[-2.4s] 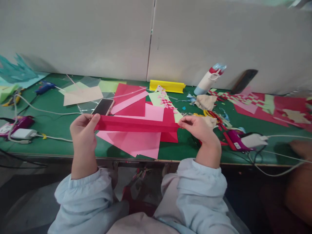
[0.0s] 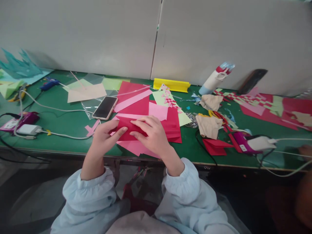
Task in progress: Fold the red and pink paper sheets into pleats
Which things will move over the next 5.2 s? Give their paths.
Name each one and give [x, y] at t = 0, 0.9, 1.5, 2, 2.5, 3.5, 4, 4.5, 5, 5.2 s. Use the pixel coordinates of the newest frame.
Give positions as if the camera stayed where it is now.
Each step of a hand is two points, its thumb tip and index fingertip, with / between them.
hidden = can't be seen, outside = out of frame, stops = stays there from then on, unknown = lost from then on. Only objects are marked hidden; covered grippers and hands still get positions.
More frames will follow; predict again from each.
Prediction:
red pleated paper sheet: [139, 131] [143, 120] [144, 121] [144, 120] [139, 128] [133, 134] [131, 136] [136, 132] [133, 129] [132, 132]
left hand: [127, 130]/[121, 132] [117, 128]/[112, 128] [117, 130]/[109, 128] [117, 130]/[110, 127] [123, 130]/[120, 130] [124, 132]/[124, 130] [127, 133]/[127, 133] [117, 125]/[116, 127] [109, 121]/[108, 124] [112, 123]/[111, 125]
right hand: [131, 132]/[131, 122] [178, 112]/[176, 114] [179, 111]/[180, 116] [182, 111]/[180, 116] [136, 131]/[136, 124] [130, 132]/[132, 132] [130, 131]/[128, 133] [141, 126]/[141, 130] [137, 130]/[138, 124] [135, 129]/[134, 128]

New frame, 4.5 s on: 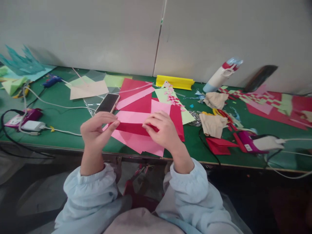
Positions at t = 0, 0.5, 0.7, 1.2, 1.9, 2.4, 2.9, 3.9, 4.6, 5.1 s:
red pleated paper sheet: [138, 129] [136, 127] [135, 130] [134, 131] [130, 128] [129, 129] [127, 131] [123, 131] [125, 129] [125, 129]
left hand: [119, 122]/[118, 124] [112, 118]/[110, 121] [114, 120]/[113, 123] [105, 117]/[102, 119] [98, 118]/[95, 120] [96, 118]/[93, 119] [91, 118]/[89, 119] [81, 118]/[80, 120] [86, 117]/[85, 118] [88, 118]/[86, 117]
right hand: [144, 124]/[144, 127] [140, 128]/[140, 122] [137, 126]/[136, 126] [144, 126]/[146, 128] [141, 131]/[144, 127] [143, 131]/[145, 128] [146, 131]/[149, 128] [147, 133]/[150, 127] [148, 128]/[147, 130] [149, 127]/[149, 131]

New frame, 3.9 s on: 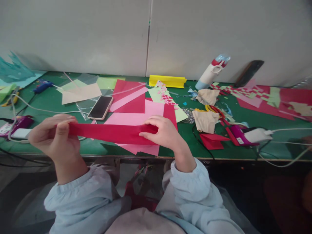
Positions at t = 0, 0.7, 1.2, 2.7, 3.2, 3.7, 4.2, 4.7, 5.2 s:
red pleated paper sheet: [115, 133] [116, 131] [117, 131] [109, 134] [114, 132] [124, 125] [137, 123] [134, 132] [135, 138]
left hand: [69, 123]/[69, 125] [74, 122]/[73, 123] [77, 122]/[75, 121] [49, 120]/[43, 129] [62, 118]/[61, 123] [73, 114]/[69, 119] [100, 115]/[98, 115] [121, 123]/[120, 122] [123, 127]/[122, 115]
right hand: [139, 133]/[142, 127] [140, 128]/[140, 131] [141, 127]/[142, 131] [150, 129]/[153, 131] [152, 123]/[151, 127] [169, 116]/[168, 119] [180, 114]/[178, 115] [130, 124]/[130, 111] [126, 129]/[125, 114]

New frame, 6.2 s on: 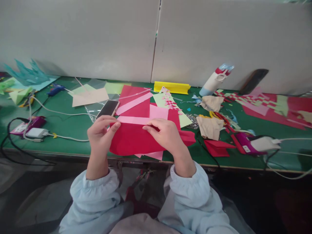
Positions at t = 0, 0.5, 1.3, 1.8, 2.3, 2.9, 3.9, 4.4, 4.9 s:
red pleated paper sheet: [140, 138] [135, 135] [139, 133] [136, 140] [142, 135] [141, 125] [144, 126] [143, 125] [139, 130]
left hand: [119, 123]/[119, 124] [97, 116]/[93, 118] [103, 115]/[100, 117] [98, 117]/[96, 116] [104, 120]/[102, 119] [104, 120]/[102, 118] [109, 123]/[105, 125] [107, 122]/[104, 119] [103, 123]/[103, 121]
right hand: [143, 127]/[144, 129] [172, 123]/[171, 126] [175, 126]/[172, 126] [173, 119]/[177, 119] [178, 115]/[178, 114] [177, 116]/[178, 113] [175, 117]/[177, 115] [174, 119]/[176, 114] [183, 120]/[180, 114]

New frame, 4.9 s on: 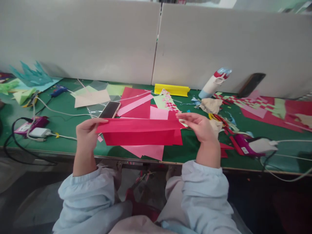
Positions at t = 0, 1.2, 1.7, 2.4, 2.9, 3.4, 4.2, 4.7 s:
red pleated paper sheet: [140, 131] [143, 136] [142, 140] [143, 138] [147, 140] [133, 137] [128, 132] [129, 134]
left hand: [105, 123]/[105, 121] [130, 136]/[130, 128] [130, 134]/[132, 133] [115, 124]/[115, 124] [122, 126]/[120, 126] [102, 119]/[98, 121] [95, 118]/[89, 120] [95, 118]/[89, 121]
right hand: [183, 121]/[179, 115] [140, 131]/[136, 131] [136, 131]/[133, 134] [150, 125]/[150, 130] [150, 128]/[149, 131] [161, 125]/[161, 129] [160, 126]/[162, 127] [163, 123]/[164, 125]

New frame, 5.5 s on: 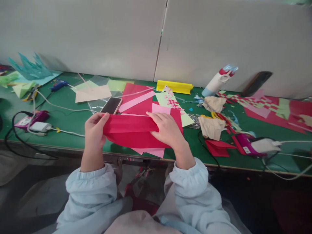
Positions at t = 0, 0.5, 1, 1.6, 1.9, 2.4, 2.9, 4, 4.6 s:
red pleated paper sheet: [139, 131] [142, 134] [142, 133] [143, 133] [144, 136] [143, 135] [136, 130] [132, 127] [133, 128]
left hand: [109, 114]/[106, 117] [118, 118]/[117, 116] [121, 120]/[121, 120] [119, 125]/[126, 122] [122, 128]/[131, 124] [129, 127]/[129, 126] [108, 117]/[106, 117] [92, 115]/[88, 115] [93, 115]/[89, 114]
right hand: [152, 129]/[146, 113] [160, 124]/[153, 117] [164, 122]/[154, 116] [146, 123]/[145, 120] [141, 129]/[140, 128] [140, 129]/[139, 131] [164, 123]/[164, 126] [181, 118]/[180, 121] [180, 121]/[181, 121]

